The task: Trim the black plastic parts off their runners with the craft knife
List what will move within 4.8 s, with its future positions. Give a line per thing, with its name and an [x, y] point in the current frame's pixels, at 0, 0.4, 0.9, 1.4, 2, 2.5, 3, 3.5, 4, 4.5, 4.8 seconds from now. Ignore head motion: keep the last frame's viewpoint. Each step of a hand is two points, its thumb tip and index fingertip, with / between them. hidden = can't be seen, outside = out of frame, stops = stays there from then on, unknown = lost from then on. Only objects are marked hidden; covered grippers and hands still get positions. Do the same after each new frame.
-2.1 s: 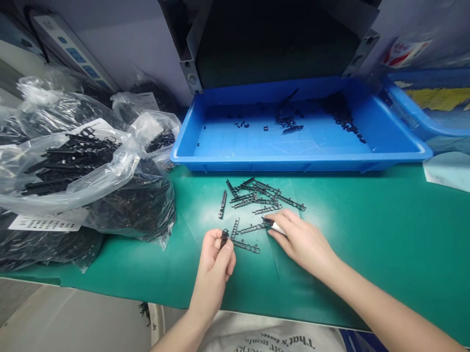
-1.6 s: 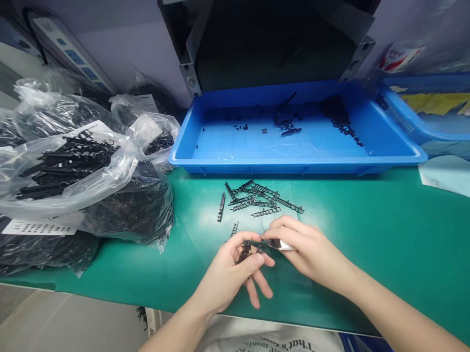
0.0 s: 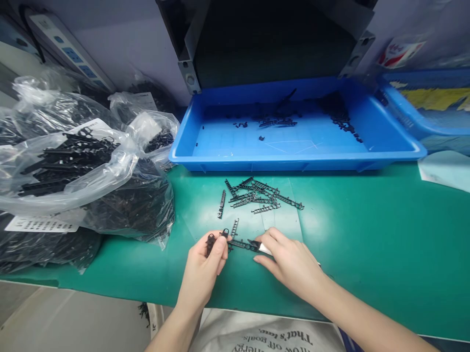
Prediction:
white craft knife: [264, 248] [281, 248] [285, 242] [272, 257] [269, 257] [278, 238] [241, 226] [269, 259] [273, 245] [273, 251] [272, 252]
bunch of black plastic parts: [211, 243] [215, 245] [241, 248] [240, 248] [240, 249] [233, 248] [188, 238] [226, 238] [241, 243] stops
black plastic strip with rings: [243, 245] [251, 255] [258, 243] [259, 243] [258, 244] [249, 240] hidden hidden hidden hidden hidden
black plastic strip with rings: [235, 228] [235, 228] [235, 228] [235, 228] [235, 228] [235, 228] [229, 242] [240, 233] [260, 236] stops
left hand: [225, 233]/[226, 246] [227, 240]/[232, 238] [260, 253]/[257, 249] [261, 248]/[255, 245] [260, 248]/[254, 248] [248, 241]/[245, 249] [202, 229]/[203, 238] [244, 232]/[232, 236] [260, 243]/[258, 246] [263, 245]/[258, 247] [262, 245]/[258, 252]
right hand: [259, 254]/[259, 246] [271, 247]/[265, 245] [272, 249]/[265, 236] [273, 261]/[258, 243] [271, 260]/[256, 243] [268, 237]/[260, 222] [242, 229]/[236, 226] [257, 252]/[261, 257] [275, 247]/[259, 231] [276, 253]/[260, 237] [275, 255]/[260, 238]

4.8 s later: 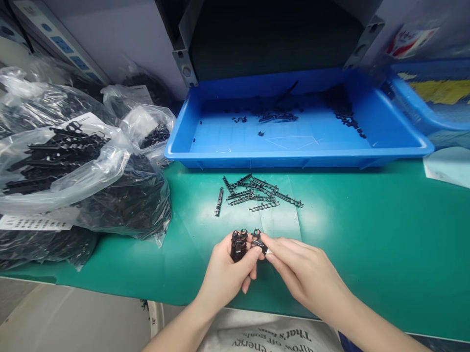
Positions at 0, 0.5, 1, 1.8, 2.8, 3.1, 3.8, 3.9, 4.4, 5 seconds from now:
white craft knife: [268, 251] [279, 208] [276, 244] [267, 250] [283, 220] [278, 239] [266, 250] [266, 250] [264, 205] [275, 238]
bunch of black plastic parts: [239, 244] [232, 245] [240, 239] [238, 243] [208, 225] [241, 240] [235, 242] [235, 243] [221, 238] [234, 241]
black plastic strip with rings: [256, 239] [246, 238] hidden hidden hidden hidden hidden hidden hidden hidden
black plastic strip with rings: [263, 206] [261, 207] [263, 245] [257, 238] hidden hidden hidden hidden hidden hidden
black plastic strip with rings: hidden hidden [241, 203] [241, 203] [258, 225] [261, 238] [255, 238] [255, 238] hidden hidden
black plastic strip with rings: hidden hidden hidden hidden [240, 202] [240, 202] [240, 202] [240, 202] [241, 202] [256, 240]
left hand: [258, 244]/[255, 251] [251, 240]/[250, 250] [261, 243]/[253, 239] [258, 244]/[255, 240] [228, 222]/[232, 231] [265, 244]/[259, 244] [257, 242]/[253, 241] [256, 243]/[252, 244] [239, 234]/[237, 235] [252, 243]/[247, 243]
right hand: [272, 255]/[256, 237] [273, 210]/[269, 203] [270, 239]/[260, 242] [271, 250]/[256, 236] [271, 220]/[265, 221] [269, 240]/[256, 235] [268, 252]/[256, 238] [267, 252]/[255, 238] [256, 211]/[255, 198] [270, 231]/[259, 234]

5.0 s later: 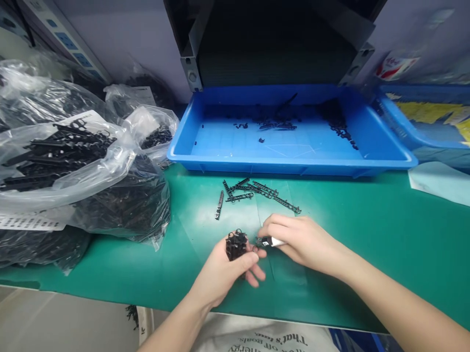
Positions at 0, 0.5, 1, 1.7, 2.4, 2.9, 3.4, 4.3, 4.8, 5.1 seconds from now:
white craft knife: [276, 242] [268, 252] [265, 252] [278, 240] [288, 224] [247, 187] [215, 176] [124, 147] [111, 144] [122, 132]
bunch of black plastic parts: [236, 244] [237, 245] [238, 247] [236, 245] [103, 205] [43, 142] [66, 145] hidden hidden hidden
open clear bag of black parts: [84, 181] [84, 181] [84, 181] [84, 181] [84, 181] [84, 181] [102, 197] [108, 202] [109, 198] [112, 200]
black plastic strip with rings: [258, 243] [256, 239] [256, 238] [252, 235] hidden hidden hidden hidden hidden hidden
left hand: [254, 246]/[249, 246] [258, 247]/[253, 245] [257, 246]/[251, 249] [253, 243]/[249, 244] [138, 199]/[125, 188] [62, 163]/[58, 121] [78, 161]/[107, 146] [2, 225]/[78, 179] outside/[56, 163] [5, 206]/[60, 209]
right hand: [272, 235]/[260, 237] [270, 254]/[255, 238] [269, 252]/[256, 237] [267, 238]/[261, 229] [272, 227]/[276, 233] [223, 187]/[226, 199] unknown

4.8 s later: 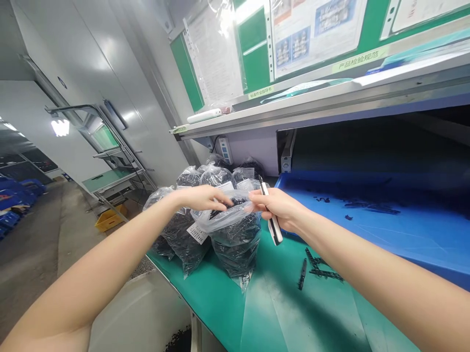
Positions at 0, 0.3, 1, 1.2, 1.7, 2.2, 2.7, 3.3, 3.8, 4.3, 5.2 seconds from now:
white craft knife: [271, 213] [275, 208] [281, 216] [300, 225] [425, 304] outside outside outside outside [412, 310] outside
open clear bag of black parts: [234, 235] [234, 236] [233, 235] [229, 234] [223, 221] stops
black plastic strip with rings: hidden hidden hidden hidden hidden [417, 346] outside outside outside [355, 351] [351, 342]
black plastic strip with rings: hidden hidden hidden hidden hidden [380, 300] [380, 300] [380, 300] [380, 300] [376, 298] outside
black plastic strip with rings: hidden hidden hidden hidden hidden [358, 321] [347, 313] stops
black plastic strip with rings: [303, 274] [303, 274] [303, 274] [303, 274] [303, 281] stops
left hand: [228, 213]/[233, 212] [232, 229]/[234, 236] [231, 219]/[236, 211] [244, 212]/[242, 207] [322, 261]/[320, 254] [354, 311]/[358, 303] outside outside outside outside outside
right hand: [250, 199]/[250, 197] [255, 193]/[253, 188] [260, 202]/[257, 193] [277, 211]/[271, 202] [409, 302]/[411, 309] outside outside/[410, 350] outside outside/[395, 349] [403, 310]/[401, 309] outside

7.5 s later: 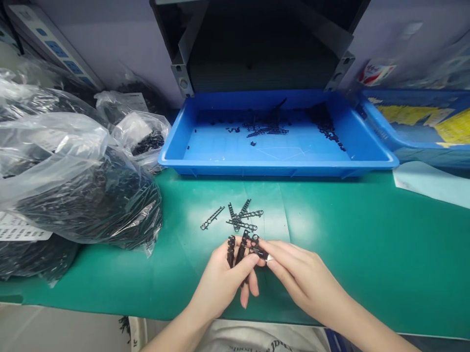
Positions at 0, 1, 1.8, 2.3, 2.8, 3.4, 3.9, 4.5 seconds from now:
white craft knife: [269, 258] [271, 233] [279, 232] [266, 254] [261, 254] [254, 198] [267, 269] [264, 256]
bunch of black plastic strips: [232, 250] [222, 244] [241, 247] [233, 245] [232, 248] [199, 243] [230, 246] [228, 248]
black plastic strip with rings: [251, 215] [251, 215] [260, 245] [254, 241] [251, 242] hidden hidden hidden
black plastic strip with rings: [245, 207] [245, 207] [245, 207] [245, 207] [245, 207] [240, 205] [252, 239] [252, 243]
left hand: [256, 250]/[255, 259] [239, 240]/[238, 252] [266, 253]/[255, 246] [255, 248]/[255, 254] [252, 245]/[249, 258] [217, 234]/[219, 257] [249, 239]/[245, 235] [245, 244]/[250, 245]
right hand: [272, 259]/[254, 244] [262, 234]/[255, 219] [264, 233]/[264, 243] [269, 256]/[252, 243] [266, 259]/[251, 242] [250, 204]/[248, 203] [250, 263]/[258, 273] [266, 261]/[250, 243]

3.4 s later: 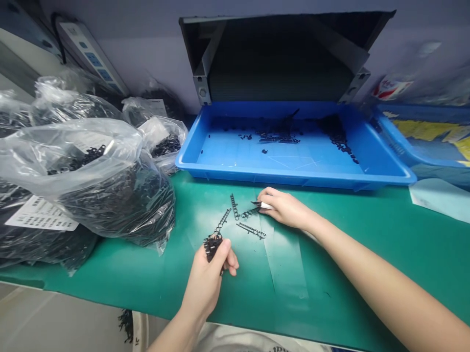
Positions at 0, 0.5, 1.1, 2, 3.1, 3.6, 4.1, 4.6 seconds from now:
white craft knife: [265, 205] [279, 277] [275, 264] [268, 256] [286, 257] [277, 257] [269, 266] [260, 252]
bunch of black plastic strips: [213, 245] [242, 251] [240, 253] [236, 253] [232, 254] [238, 254] [238, 256] [230, 254]
black plastic strip with rings: [250, 211] [266, 245] [265, 250] [258, 246] hidden hidden hidden hidden
black plastic strip with rings: [251, 230] [251, 230] [251, 230] [251, 230] [263, 262] [260, 251] [258, 252] [245, 245]
left hand: [230, 238]/[231, 261] [261, 246]/[256, 241] [257, 250]/[261, 252] [255, 250]/[254, 254] [254, 258]/[245, 257] [261, 259]/[255, 256] [258, 258]/[258, 267] [246, 250]/[244, 265]
right hand: [261, 211]/[259, 210] [262, 270]/[269, 281] [278, 269]/[261, 250] [272, 255]/[262, 239] [269, 256]/[267, 262] [275, 257]/[259, 246] [271, 267]/[256, 251] [261, 254]/[253, 236]

